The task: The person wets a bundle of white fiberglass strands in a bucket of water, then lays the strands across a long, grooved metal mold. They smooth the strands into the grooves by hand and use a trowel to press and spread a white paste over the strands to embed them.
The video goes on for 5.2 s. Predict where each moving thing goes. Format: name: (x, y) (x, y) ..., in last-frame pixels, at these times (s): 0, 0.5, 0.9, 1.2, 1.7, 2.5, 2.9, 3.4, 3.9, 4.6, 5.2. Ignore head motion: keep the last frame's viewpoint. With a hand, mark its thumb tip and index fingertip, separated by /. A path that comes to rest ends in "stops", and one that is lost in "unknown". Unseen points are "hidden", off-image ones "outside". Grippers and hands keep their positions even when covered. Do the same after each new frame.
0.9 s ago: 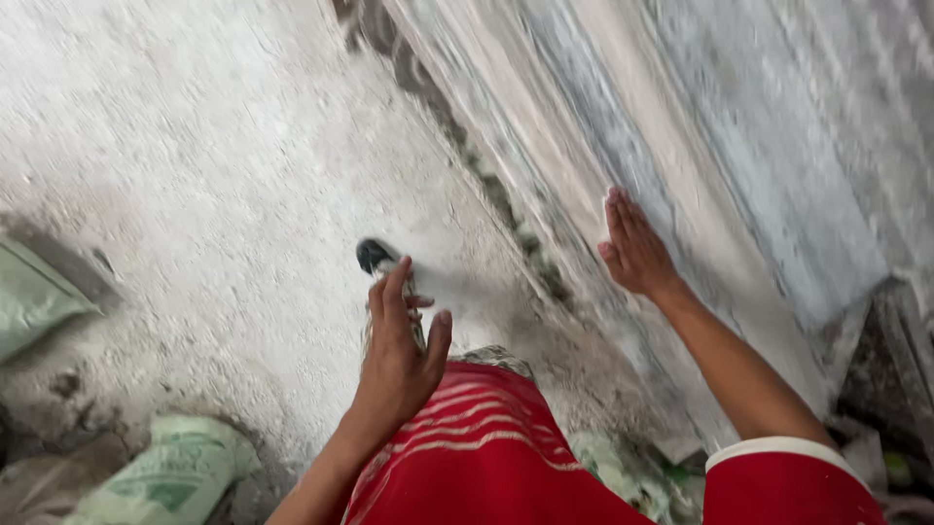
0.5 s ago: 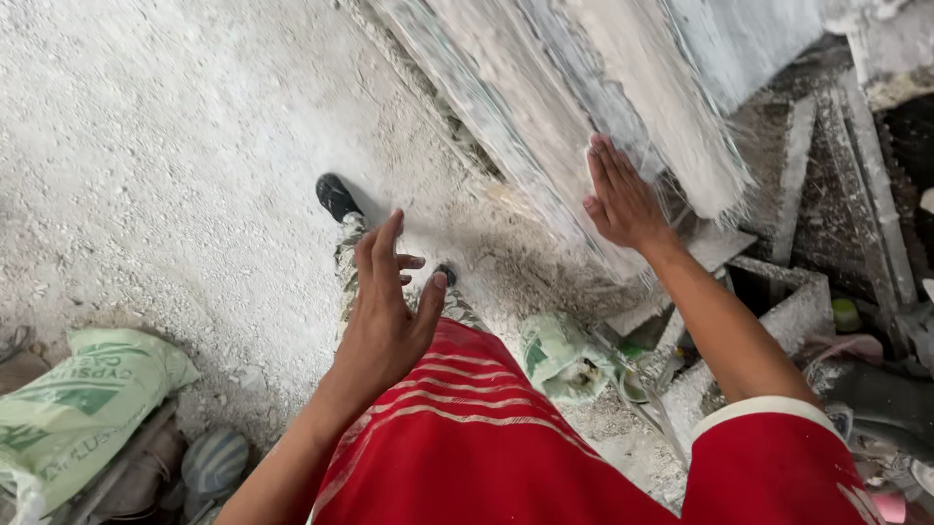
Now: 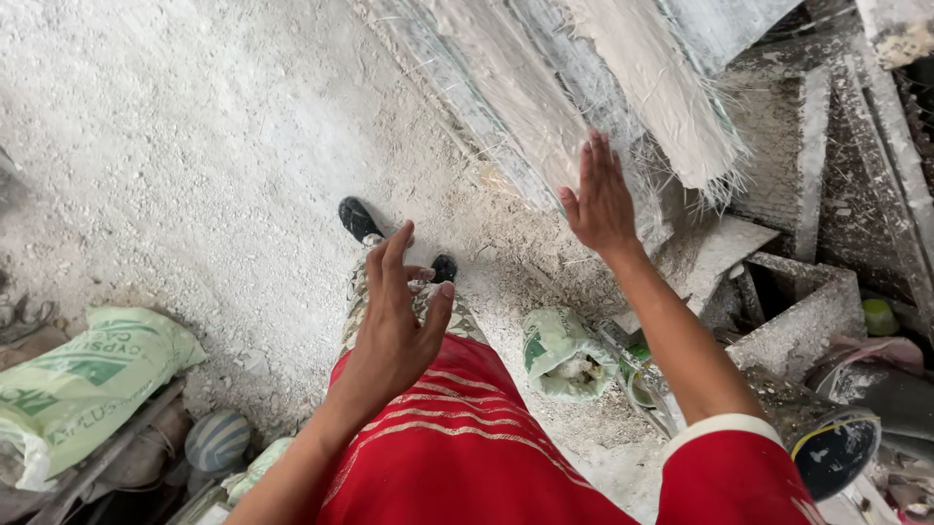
left hand: (446, 289)/(408, 225) (375, 239)/(335, 187) (177, 36)/outside outside outside outside unknown
right hand: (566, 191)/(590, 140) (491, 113)/(509, 47) outside outside outside outside outside unknown

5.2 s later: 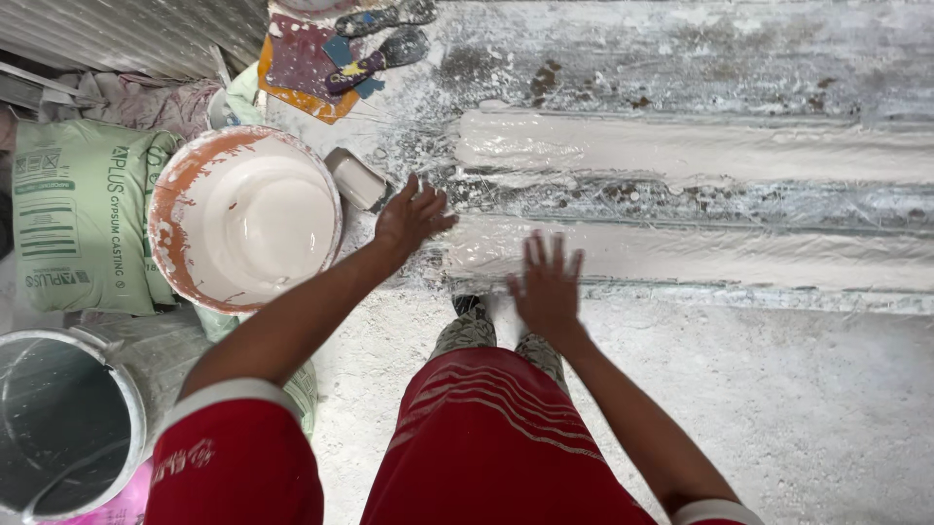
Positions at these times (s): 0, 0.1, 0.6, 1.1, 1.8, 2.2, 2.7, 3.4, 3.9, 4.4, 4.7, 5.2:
left hand: (402, 235)/(453, 218) (402, 232)/(462, 220) (597, 238)/(638, 225) (742, 243)/(784, 230) outside outside outside outside outside outside outside outside
right hand: (500, 266)/(528, 226) (551, 272)/(585, 236) (619, 258)/(656, 227) (748, 282)/(790, 260) outside outside outside outside outside outside outside outside

